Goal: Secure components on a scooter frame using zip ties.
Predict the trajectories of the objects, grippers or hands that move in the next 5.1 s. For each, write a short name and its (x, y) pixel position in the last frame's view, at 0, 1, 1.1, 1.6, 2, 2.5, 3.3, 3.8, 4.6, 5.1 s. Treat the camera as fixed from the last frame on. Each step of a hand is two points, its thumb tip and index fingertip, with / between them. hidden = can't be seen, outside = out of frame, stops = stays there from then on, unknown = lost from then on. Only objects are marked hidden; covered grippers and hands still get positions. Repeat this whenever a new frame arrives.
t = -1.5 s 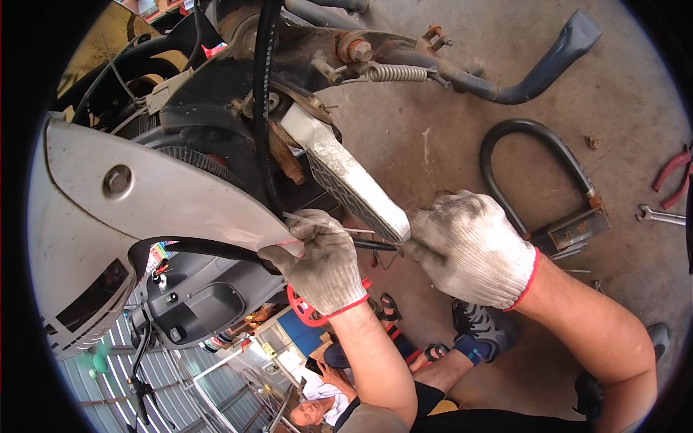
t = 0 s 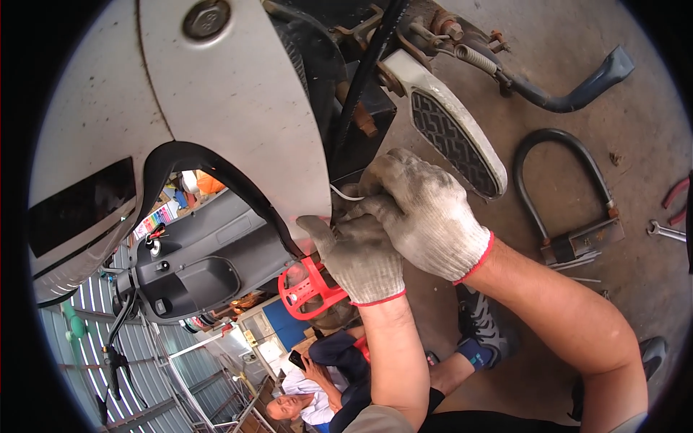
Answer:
left hand: (297, 220)/(325, 194) (304, 217)/(335, 185) (302, 218)/(335, 181) (306, 219)/(332, 187) (304, 221)/(328, 188) (305, 219)/(330, 189) (309, 220)/(334, 186) (302, 223)/(333, 184) (305, 221)/(334, 190) (301, 226)/(340, 196)
right hand: (379, 205)/(375, 186) (365, 189)/(359, 179) (365, 186)/(355, 175) (357, 198)/(354, 183) (360, 202)/(363, 187) (358, 198)/(364, 189) (345, 201)/(351, 191) (336, 224)/(351, 204) (346, 212)/(353, 180) (356, 173)/(345, 140)

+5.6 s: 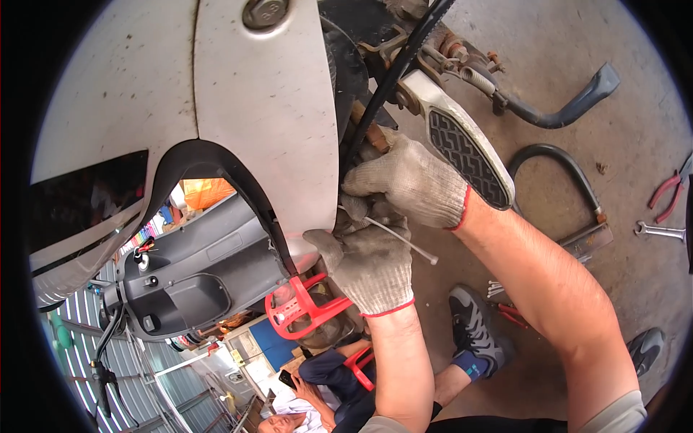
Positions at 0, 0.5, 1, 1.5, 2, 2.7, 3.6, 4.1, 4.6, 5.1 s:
white zip tie: (379, 225) (381, 220) (378, 220) (349, 213) (412, 209) (382, 203) (369, 197) (366, 185) (355, 183) (348, 182)
left hand: (302, 237)/(331, 202) (301, 235)/(327, 197) (300, 232)/(325, 198) (306, 231)/(329, 209) (299, 230)/(325, 208) (280, 215)/(333, 189) (326, 201)/(331, 190) (332, 204)/(342, 191) (332, 214)/(349, 178) (335, 212)/(353, 173)
right hand: (361, 185)/(350, 185) (357, 205)/(337, 178) (352, 185)/(341, 186) (354, 217)/(354, 190) (480, 232)/(480, 211) (449, 250)/(456, 232) (426, 229)/(422, 199) (424, 209)/(420, 174) (396, 213)/(390, 180) (386, 205)/(379, 179)

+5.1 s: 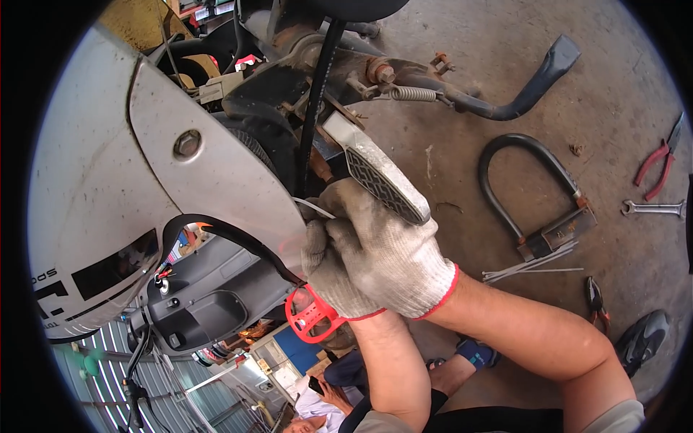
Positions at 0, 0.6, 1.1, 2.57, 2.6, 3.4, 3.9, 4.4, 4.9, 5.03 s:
white zip tie: (314, 207) (309, 215) (322, 206) (342, 216) (342, 216) (343, 221) (347, 220) (347, 219) (337, 220) (346, 213)
left hand: (310, 231)/(321, 196) (308, 223)/(323, 193) (307, 216)/(319, 199) (304, 215)/(304, 207) (306, 214)/(306, 205) (311, 213)/(308, 198) (314, 204)/(311, 194) (312, 200)/(311, 193) (303, 208)/(301, 196) (316, 200)/(314, 187)
right hand: (344, 223)/(334, 202) (332, 229)/(312, 201) (351, 226)/(338, 203) (334, 135)/(309, 139) (332, 139)/(310, 140) (333, 167)/(327, 152) (341, 117)/(309, 120) (352, 133)/(329, 125) (337, 125)/(315, 131) (376, 129)/(352, 137)

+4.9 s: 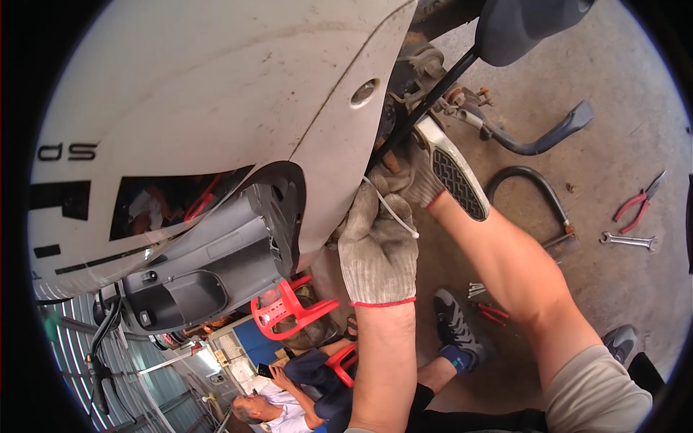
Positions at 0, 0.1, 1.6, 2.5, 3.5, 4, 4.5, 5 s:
white zip tie: (389, 209) (395, 204) (504, 111) (506, 115) (508, 126) (506, 129) (514, 127) (547, 121)
left hand: (357, 192)/(356, 180) (370, 187)/(370, 174) (432, 131)/(404, 118) (398, 144)/(404, 124) (443, 138)/(437, 111) (397, 158)/(401, 146) (426, 152)/(413, 139) (453, 136)/(450, 123)
right hand: (394, 124)/(370, 124) (429, 138)/(406, 139) (441, 178)/(442, 172) (422, 184)/(428, 133) (413, 183)/(401, 148) (416, 186)/(399, 148) (423, 186)/(404, 143) (427, 183)/(415, 133)

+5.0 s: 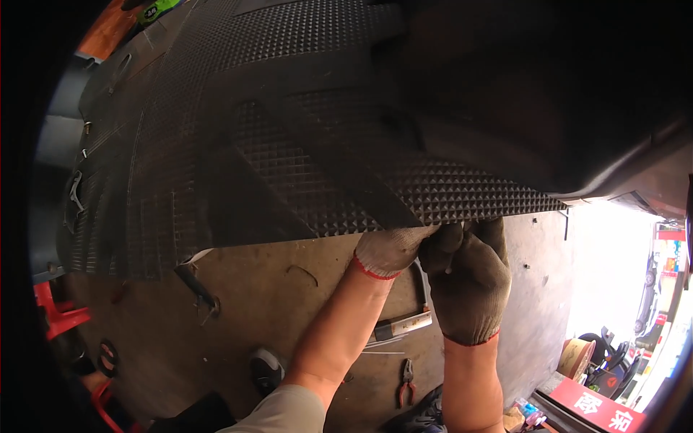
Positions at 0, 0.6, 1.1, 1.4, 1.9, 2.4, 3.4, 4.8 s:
white zip tie: (461, 228) (450, 207) (404, 172) (359, 169) (360, 180) (360, 204) (374, 243) (374, 243)
left hand: (436, 206)/(439, 195) (433, 217)/(442, 200) (398, 232)/(412, 188) (376, 199)/(388, 176) (382, 208)/(395, 186) (384, 178)/(373, 163) (306, 162)/(322, 187) (269, 286)/(257, 275)
right hand: (468, 243)/(467, 195) (473, 238)/(468, 196) (460, 237)/(454, 203) (437, 246)/(435, 211) (425, 261)/(431, 235) (493, 266)/(498, 248) unknown

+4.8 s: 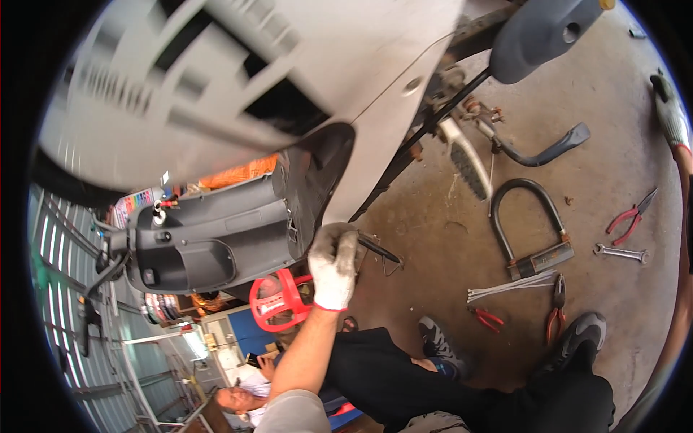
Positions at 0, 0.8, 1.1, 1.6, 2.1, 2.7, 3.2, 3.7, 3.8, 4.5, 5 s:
black rubber floor mat: (306, 200) (274, 182) (273, 186) (279, 189) (285, 189) (286, 195) (280, 223) (295, 197) (295, 196) (315, 176) (315, 176)
left hand: (350, 235)/(352, 232) (278, 198)/(285, 187) (282, 202)/(289, 191) (285, 210)/(290, 200) (288, 217)/(290, 204) (299, 220)/(295, 209) (316, 241)/(309, 231) (309, 188)/(300, 177) (303, 186)/(298, 177) (306, 188)/(298, 179) (356, 250)/(362, 236)
right hand: (648, 85)/(649, 74) (595, 254)/(590, 240) (584, 261)/(578, 249) (572, 264)/(566, 252) (568, 256)/(561, 245) (502, 221)/(491, 213) (393, 187)/(389, 173) (397, 204)/(393, 193) (402, 206)/(397, 195) (411, 185)/(410, 167) (386, 204)/(380, 186)

